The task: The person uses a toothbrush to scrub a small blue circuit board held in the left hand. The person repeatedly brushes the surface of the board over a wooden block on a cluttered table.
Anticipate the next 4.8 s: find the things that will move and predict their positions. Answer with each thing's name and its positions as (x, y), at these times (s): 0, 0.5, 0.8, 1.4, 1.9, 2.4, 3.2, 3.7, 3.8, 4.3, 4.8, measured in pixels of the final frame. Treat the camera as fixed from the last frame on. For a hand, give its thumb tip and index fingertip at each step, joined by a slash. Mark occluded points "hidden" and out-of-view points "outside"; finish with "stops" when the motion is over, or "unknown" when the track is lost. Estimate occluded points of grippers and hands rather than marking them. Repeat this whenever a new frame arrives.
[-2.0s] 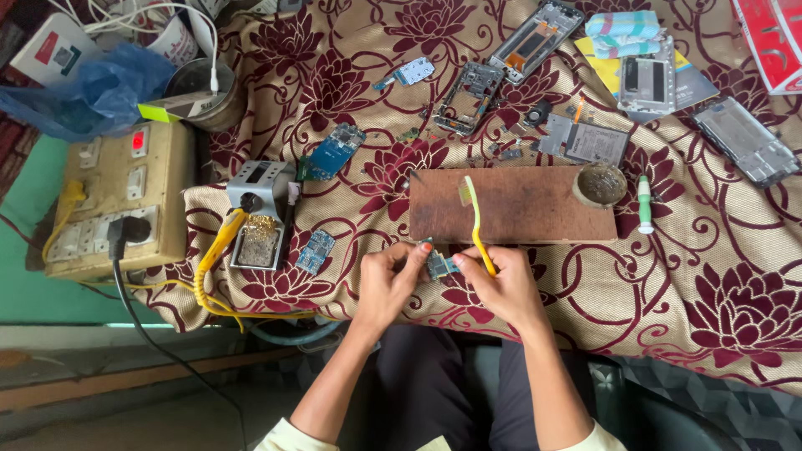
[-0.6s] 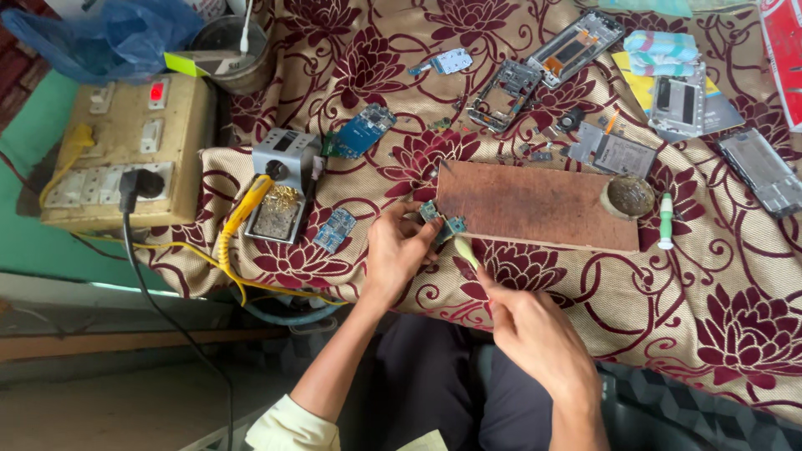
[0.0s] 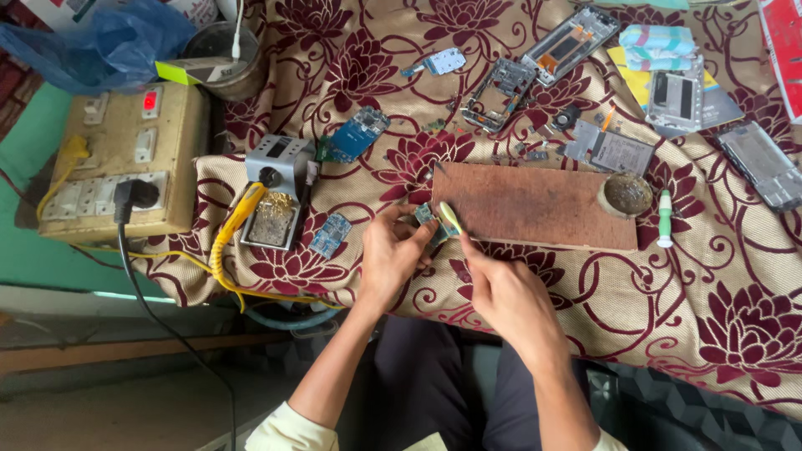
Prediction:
yellow-green toothbrush: (457, 229) (465, 244) (459, 232) (457, 238) (459, 223) (468, 231) (463, 232) (456, 228) (463, 237) (457, 232) (456, 246)
left hand: (434, 225)/(420, 212) (433, 221)/(419, 208) (433, 221)/(419, 207) (430, 222)/(416, 207) (430, 224)/(415, 209) (431, 226)/(416, 211) (433, 225)/(416, 210) (427, 223)/(410, 210) (426, 223)/(411, 213) (431, 234)/(409, 235) (432, 229)/(408, 231)
right hand: (479, 273)/(468, 237) (487, 289)/(473, 252) (479, 276)/(465, 240) (480, 288)/(465, 250) (480, 269)/(465, 231) (488, 275)/(475, 240) (488, 282)/(476, 243) (481, 274)/(471, 250) (482, 280)/(467, 254) (460, 295)/(466, 250) (448, 308)/(460, 245)

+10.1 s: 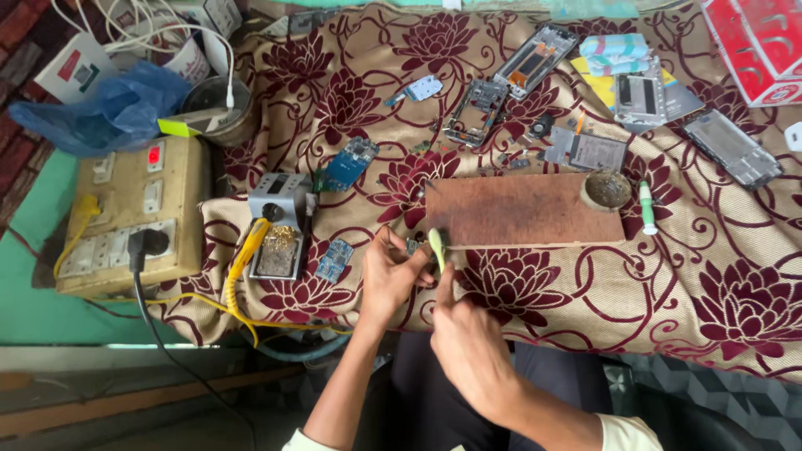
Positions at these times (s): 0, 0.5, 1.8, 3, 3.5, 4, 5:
yellow-green toothbrush: (440, 256) (448, 248) (474, 231) (482, 237) (483, 237) (490, 242) (477, 239)
small blue L-shaped circuit board: (417, 248) (426, 248) (429, 254) (431, 256) stops
left hand: (424, 246)/(401, 247) (425, 245)/(402, 247) (426, 256)/(407, 247) (437, 265)/(424, 274) (440, 265)/(424, 276) (425, 263)/(423, 267) (431, 263)/(428, 268)
right hand: (456, 312)/(459, 264) (453, 312)/(459, 257) (451, 257)/(446, 246) (458, 258)/(456, 253) (455, 260)/(460, 260) (461, 258)/(450, 251) (450, 272)/(450, 266)

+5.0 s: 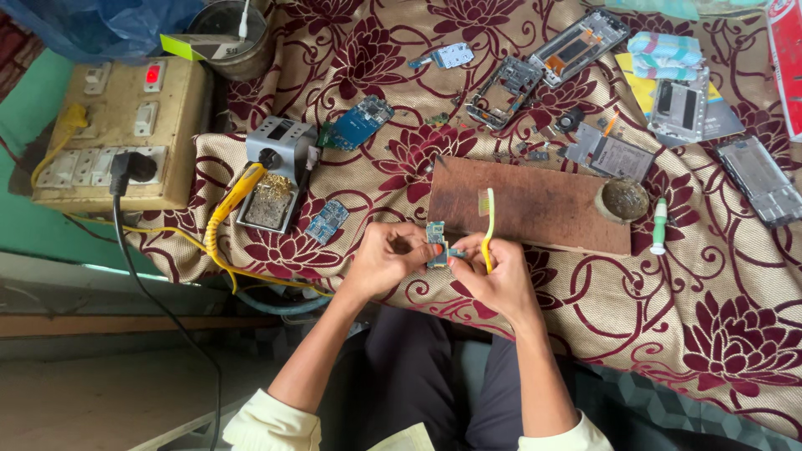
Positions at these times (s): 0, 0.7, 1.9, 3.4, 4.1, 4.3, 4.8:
yellow-green toothbrush: (489, 233) (446, 228) (436, 225) stops
small blue L-shaped circuit board: (439, 246) (420, 217) (407, 208) (422, 226) (422, 225) (412, 216) (403, 210)
left hand: (436, 249)/(432, 253) (421, 220)/(414, 225) (404, 211)/(406, 211) (423, 238)/(422, 233) (420, 237)/(420, 233) (416, 226)/(414, 230) (400, 219)/(402, 217)
right hand: (453, 262)/(454, 256) (454, 252)/(449, 214) (447, 255)/(442, 222) stops

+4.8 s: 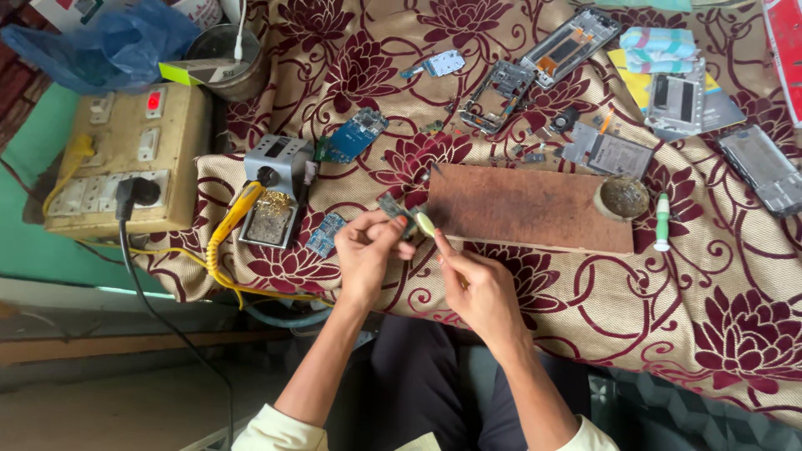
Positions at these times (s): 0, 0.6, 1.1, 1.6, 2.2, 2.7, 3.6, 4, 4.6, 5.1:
yellow-green toothbrush: (431, 232) (432, 232) (494, 242) (478, 249) (475, 249) (499, 250) (484, 250) (481, 261) (473, 271) (472, 272)
small blue L-shaped circuit board: (400, 214) (415, 228) (432, 243) (438, 255) (441, 256) (435, 257) (440, 261) (439, 275) (446, 285) (445, 285)
left hand: (398, 223)/(400, 221) (416, 243)/(413, 240) (425, 250)/(424, 245) (433, 263)/(437, 254) (436, 268)/(438, 259) (429, 260)/(432, 255) (432, 269)/(434, 261) (431, 275)/(444, 260) (433, 285)/(446, 270) (434, 288)/(449, 272)
right hand: (445, 261)/(439, 229) (444, 264)/(439, 231) (458, 264)/(469, 236) (452, 272)/(451, 256) (449, 276)/(452, 261) (475, 258)/(464, 254) (461, 270)/(455, 267) (463, 289)/(454, 288) (459, 304)/(458, 298) (453, 301)/(455, 299)

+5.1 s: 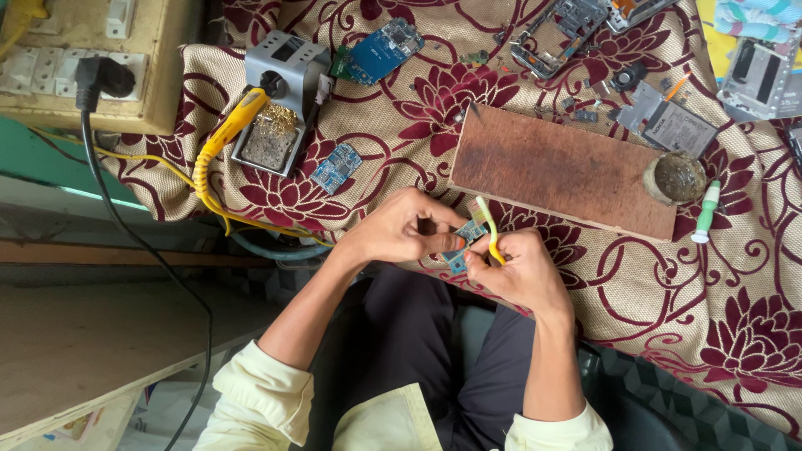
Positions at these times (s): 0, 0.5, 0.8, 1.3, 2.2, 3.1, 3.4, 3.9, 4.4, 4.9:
yellow-green toothbrush: (494, 233) (525, 213) (497, 198) (482, 193) (474, 194) (469, 196) (468, 196) (536, 205) (518, 197) (515, 199)
small blue L-shaped circuit board: (465, 244) (456, 217) (450, 183) (447, 182) (446, 175) (440, 178) (442, 177) (456, 199) (456, 210) (457, 214)
left hand: (455, 247)/(474, 232) (447, 219)/(450, 206) (441, 182)/(424, 178) (442, 183)/(436, 172) (441, 179)/(440, 178) (437, 183)/(439, 176) (436, 181)/(437, 179) (443, 200)/(449, 184) (450, 220)/(460, 199) (452, 224)/(463, 201)
right hand: (468, 261)/(470, 260) (501, 235)/(482, 216) (498, 224)/(482, 189) (486, 221)/(473, 219) (482, 224)/(479, 203) (481, 224)/(477, 208) (478, 224)/(477, 209) (494, 224)/(517, 209) (475, 222)/(494, 207) (475, 221)/(492, 209)

